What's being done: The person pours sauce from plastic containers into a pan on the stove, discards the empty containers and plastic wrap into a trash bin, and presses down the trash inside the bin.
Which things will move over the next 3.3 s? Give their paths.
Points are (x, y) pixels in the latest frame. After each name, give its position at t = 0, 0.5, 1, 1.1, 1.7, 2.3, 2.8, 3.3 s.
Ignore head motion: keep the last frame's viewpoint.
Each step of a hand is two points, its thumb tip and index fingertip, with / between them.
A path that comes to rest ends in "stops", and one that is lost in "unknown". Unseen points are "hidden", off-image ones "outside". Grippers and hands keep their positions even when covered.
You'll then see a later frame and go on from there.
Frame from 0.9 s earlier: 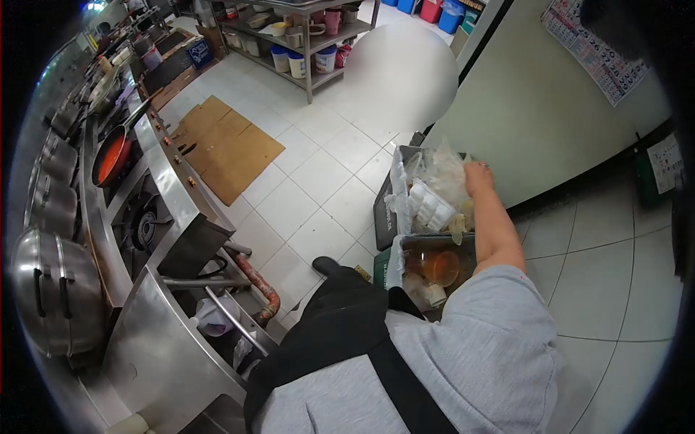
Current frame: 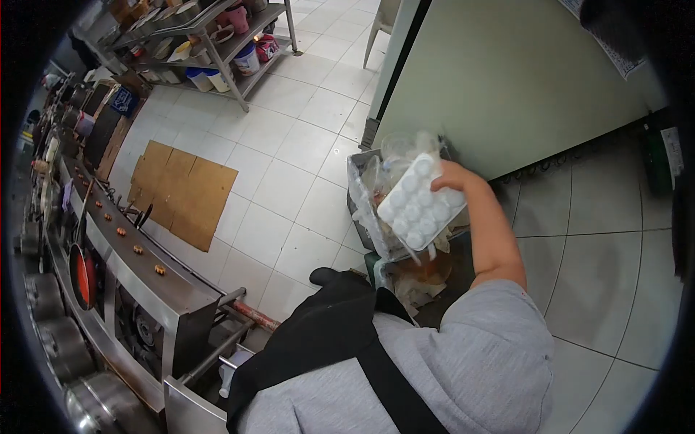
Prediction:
white foam egg tray: (421, 202) (428, 202) (419, 208) (418, 208) (423, 205) (408, 210) (404, 212) (401, 217)
crumpled clear plastic wrap: (404, 158) (410, 163) (410, 169) (414, 165) (440, 167) (423, 180) (414, 186) (420, 180)
left hand: (237, 403)/(221, 411) (223, 405)/(207, 410) (341, 267)/(335, 215) (379, 240)/(391, 184) (412, 195)/(427, 160) (404, 200)/(414, 168) (404, 199)/(412, 171) (420, 197)/(418, 180)
right hand: (434, 185)/(428, 170) (451, 190)/(464, 170) (446, 192)/(441, 166) (444, 193)/(440, 169) (436, 188)/(448, 182) (419, 190)/(425, 190) (411, 195)/(416, 197) (421, 194)/(426, 191)

